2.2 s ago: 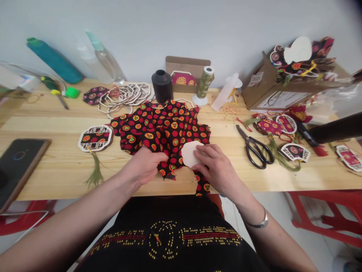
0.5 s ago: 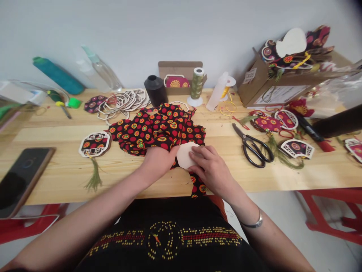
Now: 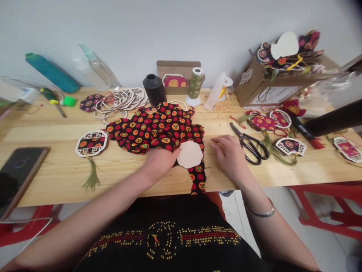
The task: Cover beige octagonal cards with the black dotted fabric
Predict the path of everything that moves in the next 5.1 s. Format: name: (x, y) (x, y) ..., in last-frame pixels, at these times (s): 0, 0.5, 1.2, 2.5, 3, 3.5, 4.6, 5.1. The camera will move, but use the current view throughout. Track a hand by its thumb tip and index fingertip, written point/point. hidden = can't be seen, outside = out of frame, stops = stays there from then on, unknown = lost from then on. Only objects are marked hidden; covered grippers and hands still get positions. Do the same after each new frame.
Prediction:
left hand: (178, 146)/(173, 147) (179, 146)/(177, 140) (180, 146)/(176, 136) (177, 145)/(176, 141) (180, 141)/(181, 130) (182, 152)/(187, 145) (181, 158)/(183, 145) (183, 159)/(185, 149)
right hand: (211, 144)/(207, 142) (204, 144)/(202, 148) (201, 143)/(202, 149) (197, 150)/(208, 150) (197, 149)/(202, 147) (196, 151)/(202, 150) (192, 154)/(202, 153) (191, 155)/(200, 154)

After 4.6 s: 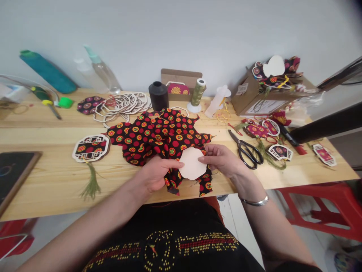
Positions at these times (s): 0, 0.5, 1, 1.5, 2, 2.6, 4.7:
beige octagonal card: (193, 163) (192, 164) (193, 166) (192, 165) (193, 168) (187, 160) (180, 132)
black dotted fabric: (161, 140) (161, 140) (162, 140) (162, 140) (160, 140) (156, 141) (146, 136)
black scissors: (245, 150) (245, 150) (245, 150) (245, 150) (245, 150) hidden (191, 171)
left hand: (188, 163)/(189, 151) (190, 164)/(190, 154) (189, 167)/(192, 155) (189, 167)/(191, 157) (189, 169)/(190, 158) (180, 163)/(183, 156) (180, 137)/(189, 146)
right hand: (198, 159)/(206, 158) (197, 160)/(204, 159) (198, 162)/(205, 160) (197, 160)/(202, 159) (193, 149)/(188, 140) (226, 133)/(225, 134) (197, 162)/(176, 171)

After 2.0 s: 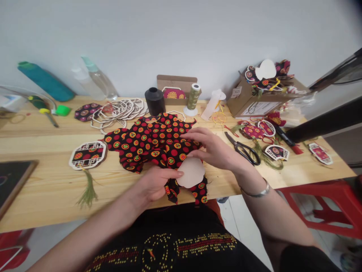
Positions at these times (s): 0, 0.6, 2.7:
beige octagonal card: (191, 172) (185, 164) (177, 136)
black dotted fabric: (157, 145) (153, 145) (143, 141)
black scissors: (243, 150) hidden (187, 175)
left hand: (186, 172)/(187, 162) (178, 167)/(180, 160) (177, 141)/(186, 150)
right hand: (190, 153)/(184, 144) (222, 136)/(221, 136) (194, 166)/(173, 175)

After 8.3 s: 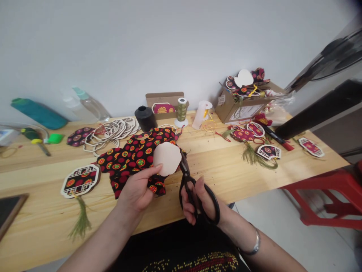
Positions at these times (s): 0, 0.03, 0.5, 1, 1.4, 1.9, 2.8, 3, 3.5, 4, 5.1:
beige octagonal card: hidden hidden hidden (168, 161) (168, 161) (166, 166) (167, 169) (167, 169) (167, 170) (168, 172) (170, 177)
black scissors: (193, 190) (194, 190) (194, 191) (194, 189) (196, 192) (198, 194) (199, 192) (199, 192) stops
right hand: (200, 176)/(184, 199) (200, 176)/(184, 198) (195, 178)/(185, 200) (191, 180)/(188, 200) (193, 179)/(191, 201) (208, 177)/(192, 206) (200, 182)/(194, 205) (197, 184)/(198, 205) (197, 185)/(207, 208) (202, 181)/(201, 205) (195, 185)/(206, 203)

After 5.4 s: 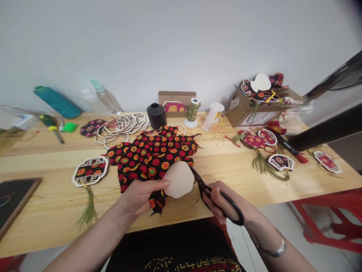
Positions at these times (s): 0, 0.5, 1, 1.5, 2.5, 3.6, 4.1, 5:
beige octagonal card: (179, 179) (181, 185) (182, 189) (182, 188) (182, 190) (181, 195) (180, 198) (181, 198)
black scissors: (212, 195) (215, 196) (219, 197) (220, 197) (218, 197) (221, 200) (223, 201) (224, 202)
left hand: (173, 180)/(170, 174) (174, 185)/(172, 177) (174, 189)/(175, 178) (175, 188)/(174, 182) (174, 190)/(175, 181) (173, 194)/(175, 184) (174, 196)/(175, 183) (174, 197)/(176, 184)
right hand: (209, 188)/(218, 212) (212, 189)/(223, 212) (217, 195)/(231, 214) (221, 193)/(227, 215) (215, 193)/(227, 213) (219, 199)/(233, 215) (221, 207)/(237, 217) (222, 204)/(233, 217)

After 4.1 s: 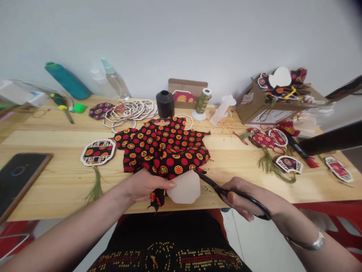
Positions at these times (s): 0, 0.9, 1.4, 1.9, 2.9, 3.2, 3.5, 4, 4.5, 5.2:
beige octagonal card: (184, 187) (184, 187) (183, 181) (185, 181) (187, 183) (188, 181) (193, 178) (197, 162) (196, 157) (191, 166)
black scissors: (228, 194) (229, 195) (239, 164) (238, 159) stops
left hand: (178, 184)/(180, 172) (177, 185)/(180, 173) (178, 182)/(177, 178) (180, 181)/(179, 174) (185, 183)/(186, 174) (184, 180)/(187, 169) (174, 165)/(177, 159) (141, 160)/(143, 146) unknown
right hand: (224, 199)/(239, 211) (225, 197)/(234, 210) (231, 165)/(243, 171) (211, 174)/(208, 191) (192, 174)/(189, 182) (192, 172)/(190, 180) (197, 170)/(196, 179) (204, 155)/(206, 167) (202, 151)/(202, 159) (198, 159)/(198, 170)

